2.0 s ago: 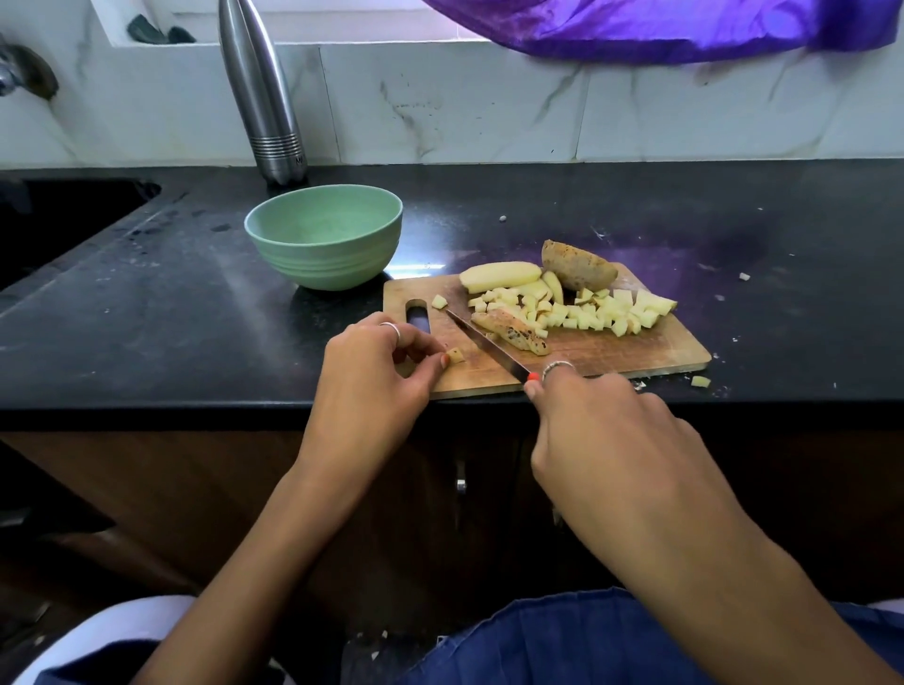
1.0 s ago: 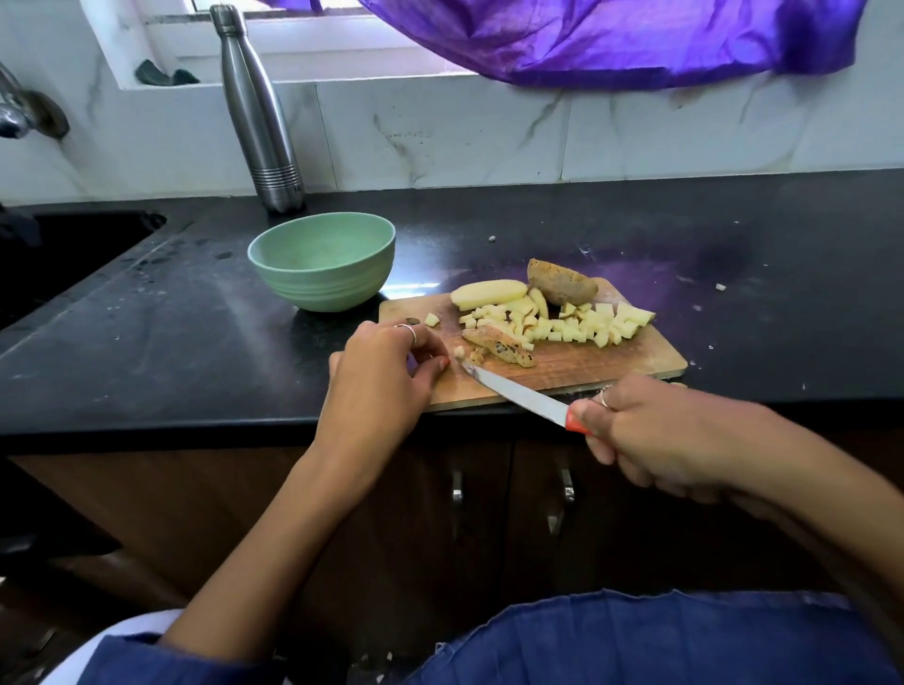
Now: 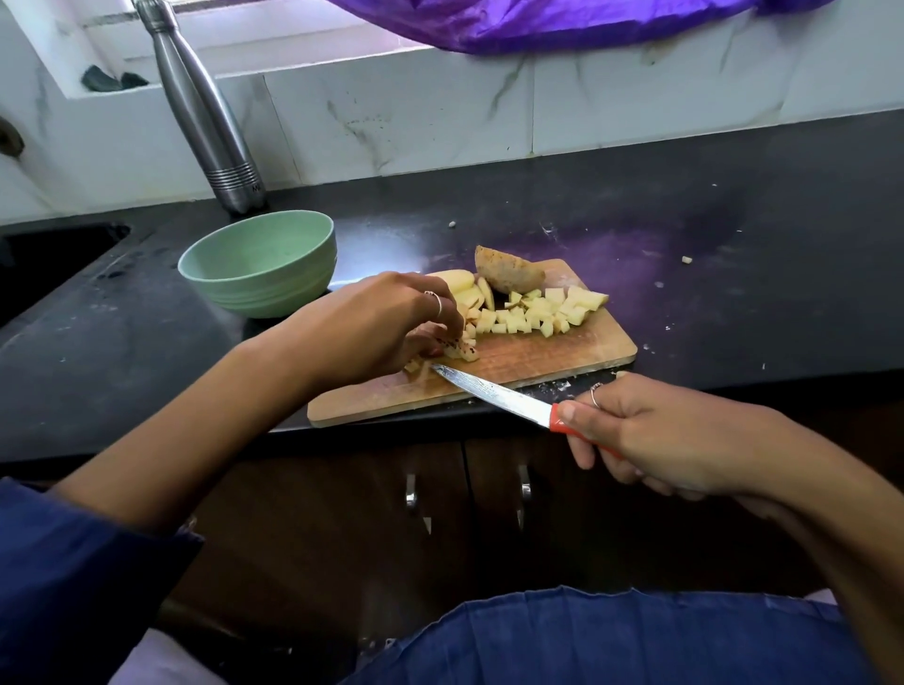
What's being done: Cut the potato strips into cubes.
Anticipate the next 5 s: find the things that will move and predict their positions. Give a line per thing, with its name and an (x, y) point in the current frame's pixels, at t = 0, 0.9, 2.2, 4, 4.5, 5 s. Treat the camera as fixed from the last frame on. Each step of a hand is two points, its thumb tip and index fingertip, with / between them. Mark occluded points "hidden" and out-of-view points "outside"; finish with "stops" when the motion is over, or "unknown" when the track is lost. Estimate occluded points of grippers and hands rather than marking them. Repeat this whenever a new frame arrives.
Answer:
red-handled knife: (530, 408) (515, 409) (460, 371) (438, 374) (417, 376) (401, 374)
thick potato strip: (458, 347) (442, 329) (405, 363) (392, 371) stops
left hand: (442, 339)/(461, 340) (462, 321)/(482, 310) (390, 372)/(387, 354) (391, 375)/(388, 361) (387, 376)/(384, 358) (386, 373)/(381, 358)
right hand: (549, 402)/(577, 466) (529, 404)/(558, 466) (469, 408)/(453, 347) (459, 457)/(410, 391) (442, 443)/(421, 378) (420, 436)/(382, 336)

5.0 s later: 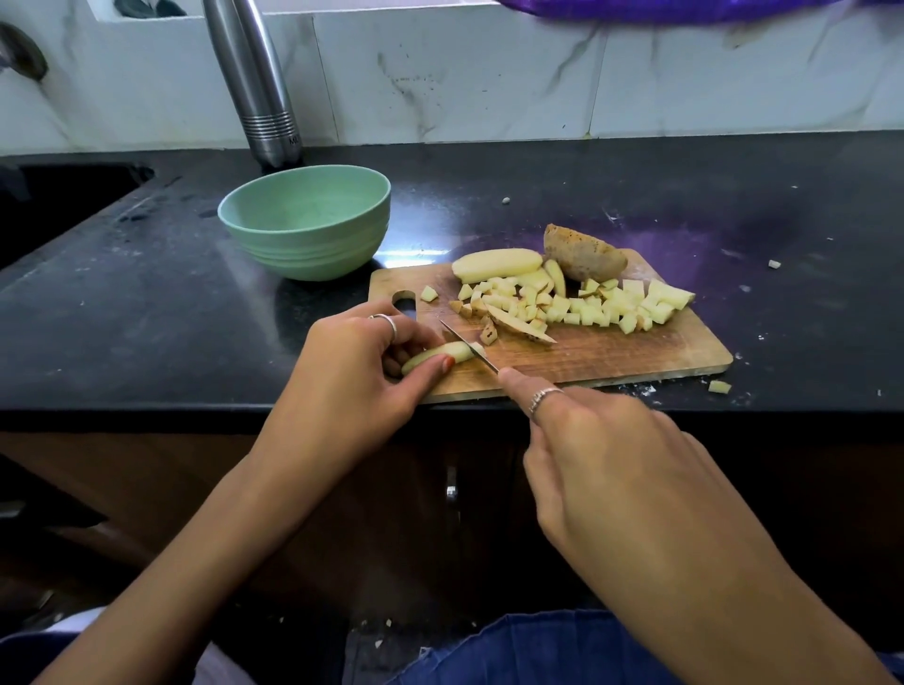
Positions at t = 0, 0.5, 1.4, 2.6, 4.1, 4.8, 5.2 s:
red-handled knife: (486, 362) (496, 352) (489, 362) (458, 349) (468, 363) (479, 353) (468, 355)
left hand: (449, 357)/(443, 339) (450, 356)/(440, 343) (445, 358)/(437, 344) (450, 355)/(441, 343) (435, 356)/(431, 355) (436, 359)/(443, 347) (440, 358)/(443, 356)
right hand: (501, 434)/(468, 315) (517, 415)/(488, 333) (508, 426)/(475, 348) (466, 451)/(442, 327) (482, 431)/(447, 361) (497, 422)/(463, 344) (507, 393)/(520, 373)

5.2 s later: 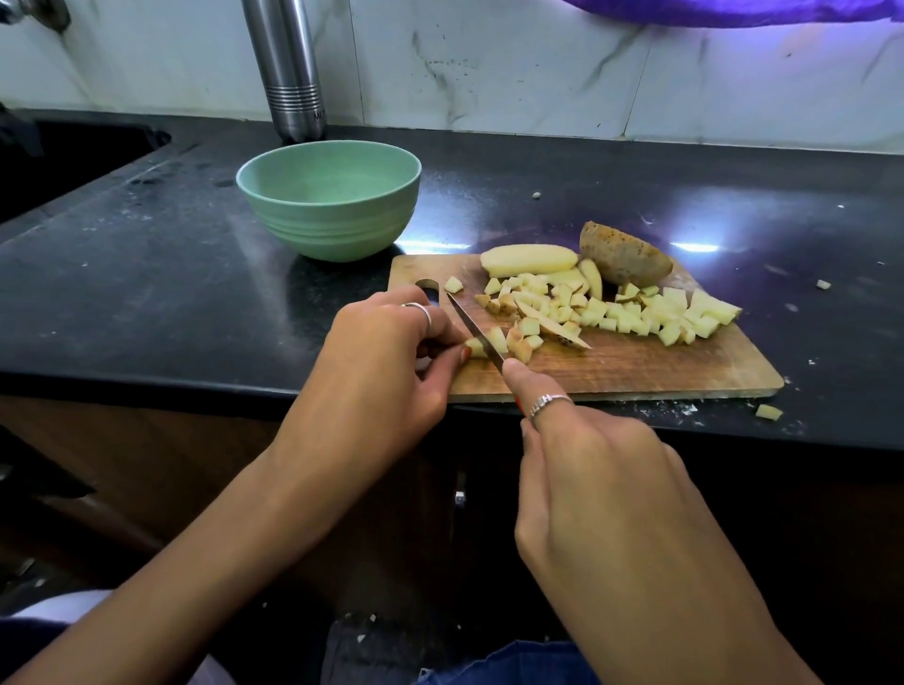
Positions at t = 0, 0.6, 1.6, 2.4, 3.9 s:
red-handled knife: (492, 353) (509, 367) (562, 379) (705, 312) (646, 394)
thick potato strip: (475, 347) (480, 347) (485, 328) hidden (502, 343)
tapered potato strip with skin: (552, 326) (552, 326) (552, 326) (566, 328) (432, 269)
left hand: (465, 354)/(468, 352) (466, 353)/(469, 353) (465, 328)/(463, 325) (593, 329)/(589, 324) (395, 224)/(409, 218)
right hand: (532, 398)/(544, 377) (517, 440)/(482, 338) (603, 373)/(560, 352) (745, 312)/(704, 290) (674, 393)/(640, 376)

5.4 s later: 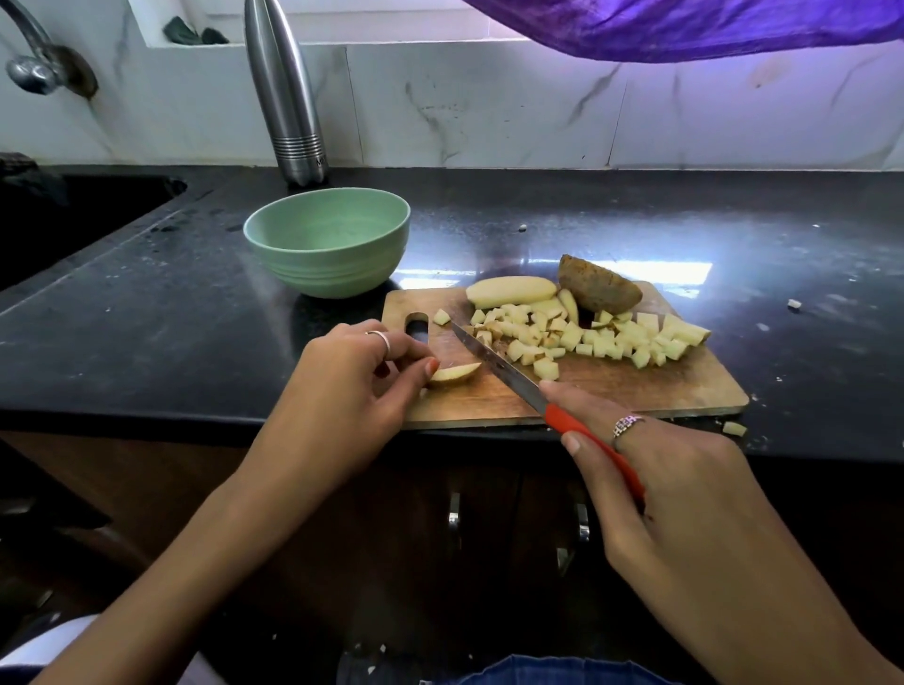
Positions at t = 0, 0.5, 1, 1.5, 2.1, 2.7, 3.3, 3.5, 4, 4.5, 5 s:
red-handled knife: (540, 403) (524, 397) (529, 418) (517, 414) (501, 407) (509, 420) (511, 413) (501, 410) (489, 394) (479, 402) (585, 427)
left hand: (433, 363)/(441, 357) (446, 385)/(446, 373) (449, 380)/(446, 371) (453, 381)/(454, 367) (458, 380)/(458, 369) (436, 381)/(436, 376) (454, 379)/(450, 374) (454, 378)/(452, 375) (441, 381)/(445, 376) (441, 376)/(445, 373) (456, 368)/(458, 365)
right hand: (557, 440)/(526, 374) (543, 437)/(522, 377) (571, 522)/(554, 438) (537, 459)/(514, 400) (532, 497)/(517, 419) (530, 496)/(519, 427) (532, 454)/(517, 403) (540, 507)/(527, 427) (525, 470)/(513, 405) (522, 523)/(510, 432) (627, 434)/(601, 424)

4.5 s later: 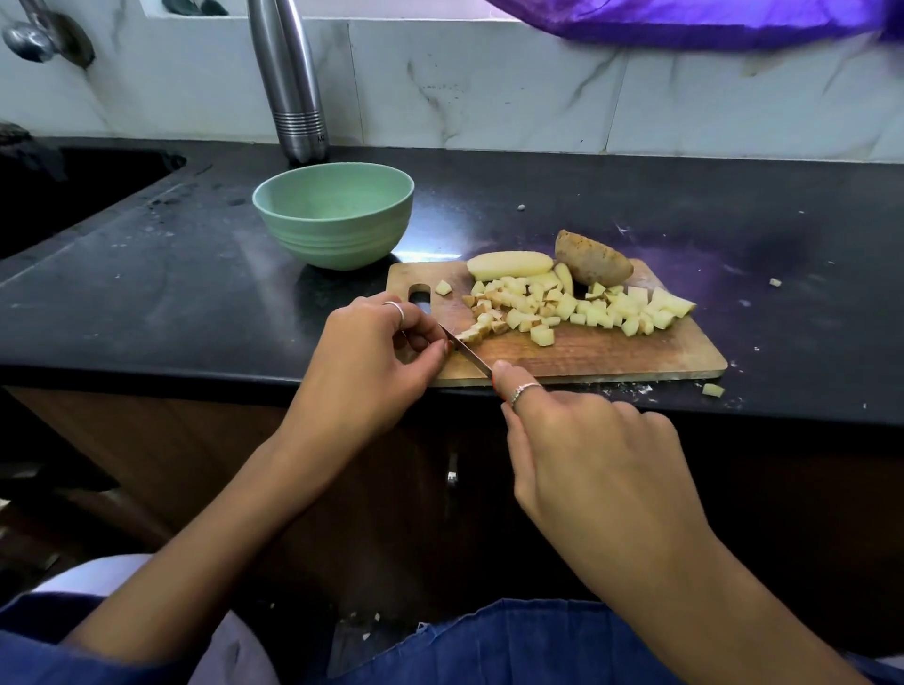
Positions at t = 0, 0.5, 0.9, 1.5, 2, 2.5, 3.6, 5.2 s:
red-handled knife: (479, 363) (577, 383) (631, 380) (641, 353) (645, 354) (657, 335) (653, 325) (489, 345)
wide potato wedge: (564, 278) (564, 278) (564, 278) (564, 278) (566, 283) (545, 207) (473, 330) (473, 337)
left hand: (443, 341)/(446, 338) (457, 334)/(459, 331) (473, 284)/(491, 274) (549, 286)/(556, 284) (567, 262)/(589, 275) (537, 205)/(557, 191) (471, 343)/(487, 326) (474, 337)/(468, 344)
right hand: (517, 473)/(508, 390) (615, 388)/(592, 381) (653, 386)/(644, 374) (660, 362)/(649, 341) (663, 364)/(648, 337) (680, 345)/(670, 320) (676, 342)/(672, 342) (510, 425)/(484, 401)

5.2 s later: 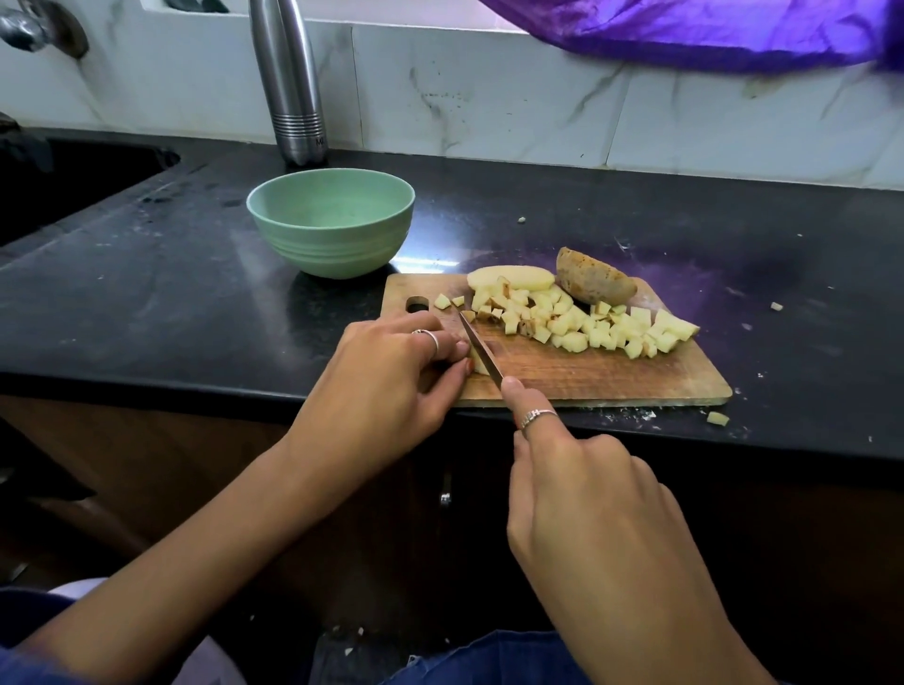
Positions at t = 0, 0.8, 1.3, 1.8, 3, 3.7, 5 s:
red-handled knife: (492, 366) (496, 359) (611, 403) (575, 396) (532, 366) (527, 359) (482, 388)
wide potato wedge: (473, 354) (473, 355) (469, 352) (477, 356) (464, 363) (456, 363) (448, 367)
left hand: (475, 356)/(467, 362) (462, 360)/(466, 352) (457, 318)/(490, 304) (477, 359)/(471, 350) (462, 363)/(460, 352) (453, 359)/(445, 355) (446, 362)/(452, 365)
right hand: (512, 453)/(485, 425) (543, 417)/(508, 313) (628, 423)/(609, 417) (605, 401)/(590, 423) (545, 381)/(552, 367) (545, 367)/(551, 365) (495, 397)/(501, 390)

